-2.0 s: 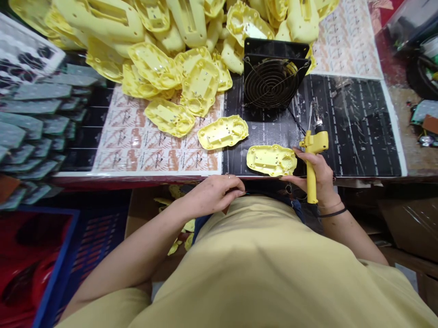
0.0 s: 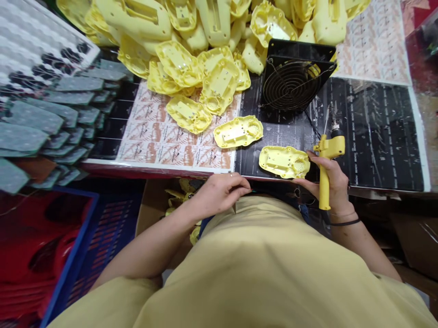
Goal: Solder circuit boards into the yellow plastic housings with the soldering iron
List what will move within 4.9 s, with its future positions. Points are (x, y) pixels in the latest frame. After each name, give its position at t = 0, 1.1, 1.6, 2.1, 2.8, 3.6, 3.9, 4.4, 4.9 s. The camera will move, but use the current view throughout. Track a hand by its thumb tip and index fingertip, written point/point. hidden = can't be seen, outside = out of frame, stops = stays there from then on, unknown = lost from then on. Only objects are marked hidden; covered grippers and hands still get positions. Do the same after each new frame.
yellow soldering iron: (326, 156) hidden (368, 172) (334, 186) (357, 177) (312, 168) (377, 157) (390, 158) (393, 157)
yellow plastic housing: (284, 162) (284, 162) (284, 162) (284, 162) (284, 162) (279, 165) (312, 152) (322, 157) (327, 156)
left hand: (246, 187)/(248, 193) (256, 154)/(254, 158) (261, 160)/(260, 163) (260, 159)/(258, 162) (262, 172)/(259, 175) (272, 175)/(270, 176) (241, 155)/(241, 158) (249, 164)/(250, 170) (249, 166)/(250, 170)

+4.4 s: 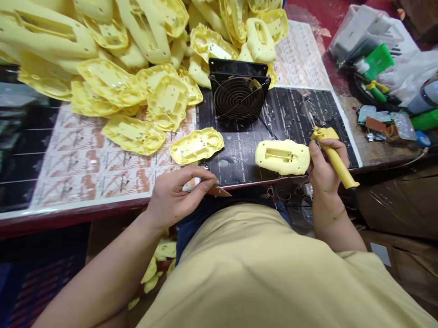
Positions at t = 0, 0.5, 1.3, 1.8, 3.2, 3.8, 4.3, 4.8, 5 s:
yellow soldering iron: (328, 148) (331, 147) (376, 126) (331, 148) (294, 168) (266, 185) (269, 183) (275, 182) (271, 185)
yellow plastic housing: (282, 157) (286, 155) (357, 111) hidden hidden hidden hidden hidden hidden
yellow plastic housing: (196, 146) (196, 146) (196, 146) (208, 151) (215, 165) stops
left hand: (212, 177)/(214, 183) (213, 179)/(215, 183) (179, 169)/(182, 174) (204, 173)/(205, 177) (211, 160)/(215, 162) (211, 159)/(215, 164) (211, 158)/(213, 164) (208, 161)/(210, 163) (209, 166)/(210, 169)
right hand: (310, 143)/(319, 144) (313, 143)/(320, 143) (355, 122)/(356, 124) (291, 161)/(297, 146) (286, 180)/(292, 149) (261, 192)/(264, 191) (268, 190)/(269, 190) (271, 190)/(273, 183) (267, 195)/(269, 190)

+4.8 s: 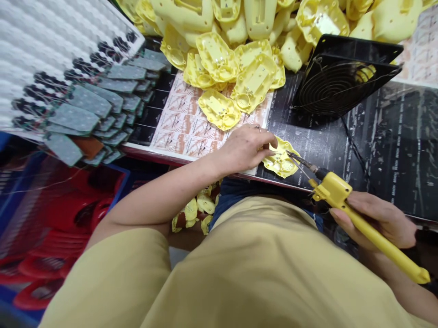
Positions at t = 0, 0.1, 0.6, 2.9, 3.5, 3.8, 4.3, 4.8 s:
yellow soldering iron: (341, 200) (334, 200) (325, 202) (340, 161) (323, 163) (312, 162) (321, 156) (331, 151)
yellow plastic housing: (219, 108) (219, 108) (219, 108) (270, 156) (278, 174) (270, 174) (261, 171) (261, 171)
yellow plastic housing: (254, 83) (254, 83) (254, 83) (254, 83) (275, 125) (273, 135) (268, 132) (268, 132)
left hand: (270, 150)/(270, 152) (269, 155)/(268, 158) (268, 155)/(269, 160) (256, 151)/(265, 134) (276, 137)/(276, 131) (268, 145)/(276, 129) (155, 83)/(169, 88) (55, 99)/(51, 99)
right hand: (329, 205)/(339, 200) (324, 208)/(332, 206) (318, 209)/(325, 211) (298, 179)/(303, 170) (296, 185)/(299, 175) (289, 183)/(288, 172) unknown

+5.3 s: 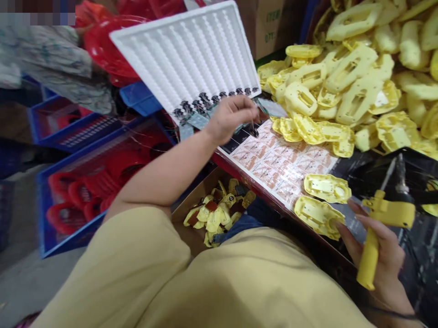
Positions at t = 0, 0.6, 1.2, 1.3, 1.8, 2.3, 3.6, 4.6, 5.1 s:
yellow soldering iron: (383, 219) (372, 217) (362, 215) (360, 216) (362, 225) (421, 309) (418, 307) (384, 277) (382, 275)
green and brown circuit board with speaker: (261, 110) (335, 214) (329, 213) (329, 213) hidden hidden hidden hidden hidden
left hand: (264, 113)/(254, 115) (316, 220)/(313, 220) (339, 202)/(317, 195) (336, 187)/(315, 185) (311, 204)/(312, 207) (314, 209)/(309, 211) (314, 206)/(309, 209) (317, 204)/(313, 207) (318, 203)/(312, 206)

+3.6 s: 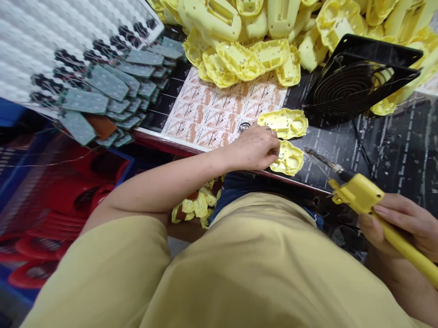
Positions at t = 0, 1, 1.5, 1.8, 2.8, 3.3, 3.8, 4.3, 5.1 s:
yellow soldering iron: (366, 202) (340, 191) (339, 190) (352, 179) (318, 122) (319, 124) (321, 129) (324, 135) (371, 161)
yellow plastic housing: (283, 123) (283, 123) (283, 123) (283, 123) (287, 126) (290, 127) stops
green and brown circuit board with speaker: hidden hidden hidden hidden hidden outside (280, 153) (280, 154) hidden
left hand: (272, 155)/(269, 159) (273, 151)/(273, 155) (274, 150)/(272, 155) (276, 150)/(273, 154) (83, 72)/(79, 69) outside (256, 133)/(250, 137) (275, 107)/(278, 121) (284, 125)/(288, 128)
right hand: (340, 212)/(347, 210) (329, 200)/(341, 202) (332, 198)/(345, 195) (337, 188)/(354, 180) (307, 143)/(296, 138) unknown

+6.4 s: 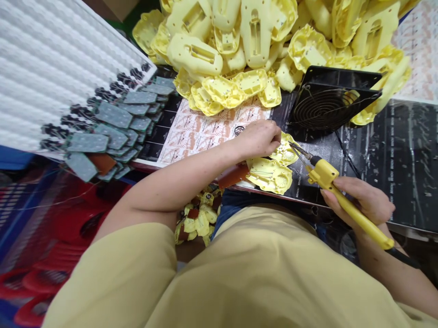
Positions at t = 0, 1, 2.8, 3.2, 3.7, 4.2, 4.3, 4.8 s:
yellow soldering iron: (331, 182) (321, 186) outside (413, 85) (403, 76) outside outside (348, 185)
yellow plastic housing: (269, 175) (269, 175) (269, 175) (251, 185) hidden hidden hidden hidden
yellow plastic housing: (283, 149) (283, 149) (282, 149) (261, 156) hidden hidden hidden hidden
yellow plastic housing: hidden hidden hidden hidden (382, 74) (436, 87) outside (307, 186)
yellow plastic housing: hidden hidden hidden hidden hidden (420, 101) (424, 114) outside
green and brown circuit board with speaker: (233, 175) (233, 175) (233, 175) (212, 190) hidden hidden hidden hidden
left hand: (272, 143)/(276, 145) (270, 146)/(273, 149) (277, 151)/(282, 138) (251, 187)/(265, 158) (192, 209)/(202, 197) (241, 180)/(247, 180) (245, 179)/(251, 181) (284, 186)/(300, 175)
right hand: (317, 189)/(328, 185) (310, 191)/(321, 193) (400, 199)/outside (350, 121)/(376, 99) (352, 107)/(373, 87) (416, 110)/outside (431, 127)/outside (322, 202)/(324, 196)

